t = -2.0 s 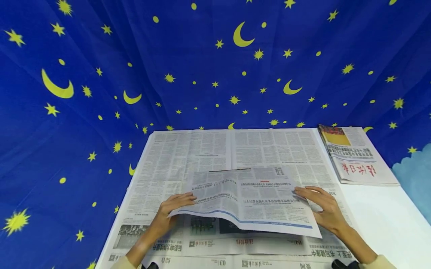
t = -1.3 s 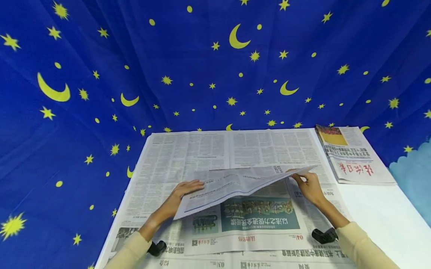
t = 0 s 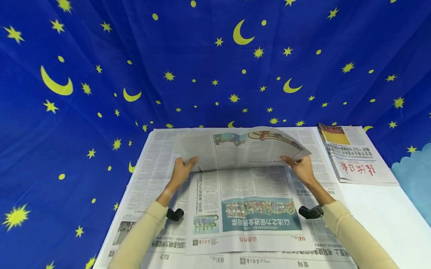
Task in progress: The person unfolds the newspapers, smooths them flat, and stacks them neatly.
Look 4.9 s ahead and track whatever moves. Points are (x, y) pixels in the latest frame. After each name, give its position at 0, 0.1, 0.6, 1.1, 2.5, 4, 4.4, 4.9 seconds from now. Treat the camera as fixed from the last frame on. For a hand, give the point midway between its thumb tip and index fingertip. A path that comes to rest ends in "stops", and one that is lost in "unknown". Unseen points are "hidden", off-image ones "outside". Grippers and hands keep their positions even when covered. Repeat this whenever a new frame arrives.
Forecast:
Chinese newspaper: (244, 182) (244, 181) (244, 176) (243, 175) (242, 188) (250, 188) (253, 191) (241, 175)
left hand: (196, 159) (197, 161) (197, 160) (198, 162) (193, 175) (241, 169) (270, 174) (283, 177)
right hand: (282, 155) (282, 155) (283, 156) (283, 157) (284, 170) (283, 176) stops

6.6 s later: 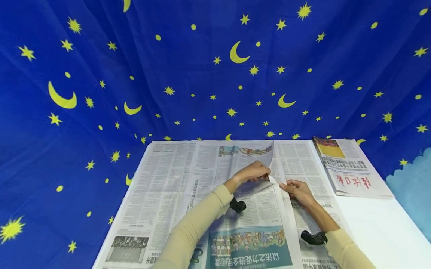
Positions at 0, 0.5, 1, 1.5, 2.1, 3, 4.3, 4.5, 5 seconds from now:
Chinese newspaper: (248, 198) (244, 198) (242, 198) (235, 200) (230, 198) (224, 194) stops
left hand: (267, 177) (245, 163) (217, 156) (186, 161) (158, 169) (136, 176) stops
right hand: (281, 187) (280, 187) (283, 186) (291, 187) (304, 189) (321, 191) (324, 189) stops

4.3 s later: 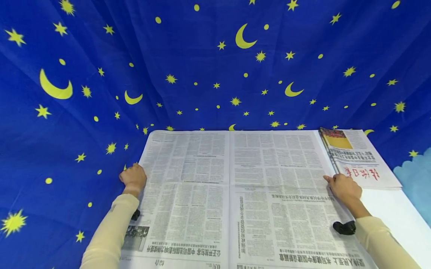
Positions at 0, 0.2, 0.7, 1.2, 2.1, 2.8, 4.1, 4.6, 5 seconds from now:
Chinese newspaper with red masthead: (356, 158) (356, 158) (356, 158) (356, 158) (356, 158) (356, 159) (298, 177) (284, 185) (270, 192)
left hand: (134, 169) (134, 168) (136, 170) (166, 161) (271, 171) (290, 174) (281, 176) (264, 185) (252, 193)
right hand: (329, 181) (329, 180) (329, 180) (329, 179) (343, 177) (350, 177) (288, 195) (271, 205) (260, 215)

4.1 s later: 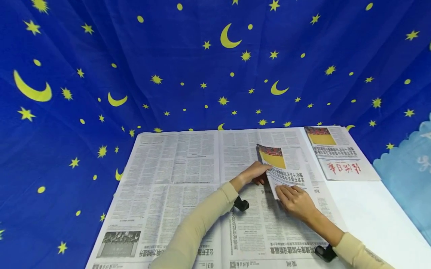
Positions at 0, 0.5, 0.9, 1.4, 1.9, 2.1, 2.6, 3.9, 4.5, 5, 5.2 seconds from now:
Chinese newspaper with red masthead: (286, 173) (272, 181) (259, 189) (246, 193) (235, 199) (234, 201) stops
left hand: (269, 173) (253, 182) (241, 191) (229, 195) (217, 200) (212, 203) (207, 205) (206, 204) (204, 174) (209, 164) (208, 164)
right hand: (276, 191) (260, 202) (249, 213) (244, 221) (257, 221) (261, 219) (260, 215) (246, 214) stops

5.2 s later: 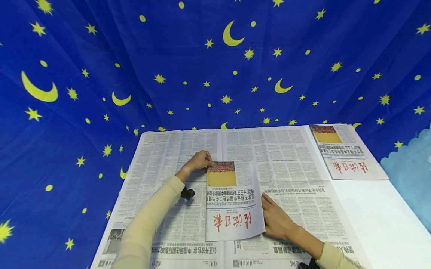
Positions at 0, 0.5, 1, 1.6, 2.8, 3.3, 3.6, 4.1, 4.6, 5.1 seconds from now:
Chinese newspaper with red masthead: (234, 200) (234, 199) (234, 199) (234, 200) (236, 201) (235, 198) (233, 197) (226, 196) (210, 198) (208, 198)
left hand: (211, 163) (211, 160) (214, 161) (217, 165) (255, 168) (241, 159) (229, 156) (197, 151) (171, 161) (163, 172)

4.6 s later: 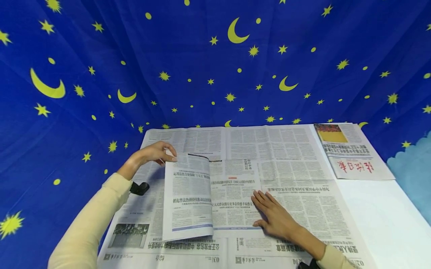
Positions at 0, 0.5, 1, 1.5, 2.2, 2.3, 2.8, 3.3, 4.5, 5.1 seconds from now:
Chinese newspaper with red masthead: (213, 196) (212, 196) (221, 204) (228, 213) (232, 219) (232, 220) (234, 221) stops
left hand: (175, 158) (167, 170) (174, 180) (181, 198) (187, 247) (186, 251) (185, 258) outside (177, 258) (180, 249)
right hand: (251, 211) (254, 212) (266, 221) (275, 230) (281, 239) (281, 240) (283, 249) (286, 268) outside outside

